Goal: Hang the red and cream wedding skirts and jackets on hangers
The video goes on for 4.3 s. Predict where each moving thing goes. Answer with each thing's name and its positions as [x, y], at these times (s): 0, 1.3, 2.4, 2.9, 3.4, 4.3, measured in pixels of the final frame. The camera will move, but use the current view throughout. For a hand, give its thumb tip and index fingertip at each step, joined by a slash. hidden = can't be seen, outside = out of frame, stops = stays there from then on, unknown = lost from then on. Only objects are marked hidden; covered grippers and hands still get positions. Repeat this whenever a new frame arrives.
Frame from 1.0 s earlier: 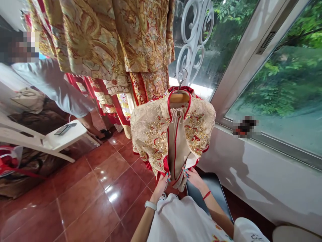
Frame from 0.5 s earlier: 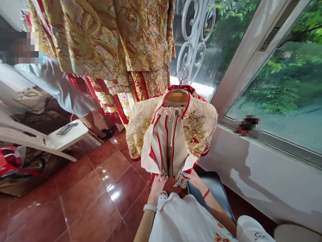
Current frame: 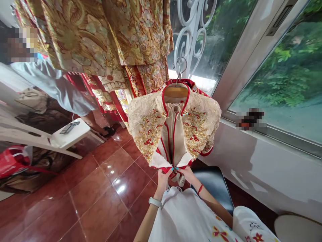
right hand: [175, 169]/[176, 168] [173, 167]/[173, 167] [171, 166]/[173, 167] [172, 163]/[173, 165] [173, 167]/[175, 171] [175, 155]/[177, 159]

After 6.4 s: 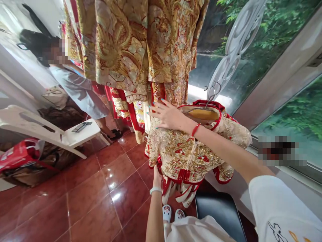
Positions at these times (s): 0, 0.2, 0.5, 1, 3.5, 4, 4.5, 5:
cream embroidered jacket: [191, 147] [190, 146] [191, 147] [190, 147] [199, 150] [193, 146] [191, 144] [195, 142]
right hand: [158, 126]/[154, 118] [153, 125]/[153, 126] [151, 124]/[150, 124] [216, 166]/[216, 165] unknown

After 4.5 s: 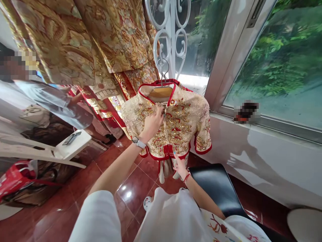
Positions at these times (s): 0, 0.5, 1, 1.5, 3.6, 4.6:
left hand: [162, 116]/[163, 110] [164, 117]/[167, 112] [160, 117]/[159, 116] [159, 159]/[156, 161] [148, 162]/[145, 162] [147, 113]/[154, 113]
right hand: [175, 152]/[175, 152] [172, 157]/[173, 156] [180, 158]/[181, 158] [183, 157]/[185, 159] [192, 147]/[193, 148] [171, 150]/[172, 155]

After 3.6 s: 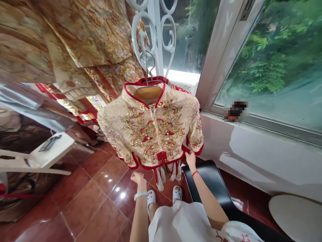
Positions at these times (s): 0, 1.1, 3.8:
cream skirt with red trim: [168, 174] [168, 174] [154, 140]
left hand: [137, 169]/[134, 169] [129, 119]/[139, 119] [153, 198]/[159, 196]
right hand: [184, 150]/[185, 150] [161, 155]/[163, 160] [159, 132]/[154, 129]

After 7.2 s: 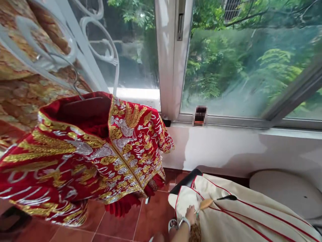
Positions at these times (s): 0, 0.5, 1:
wooden hanger: [193, 175] [197, 206] [200, 230]
red embroidered jacket: [103, 155] [115, 161] [117, 160]

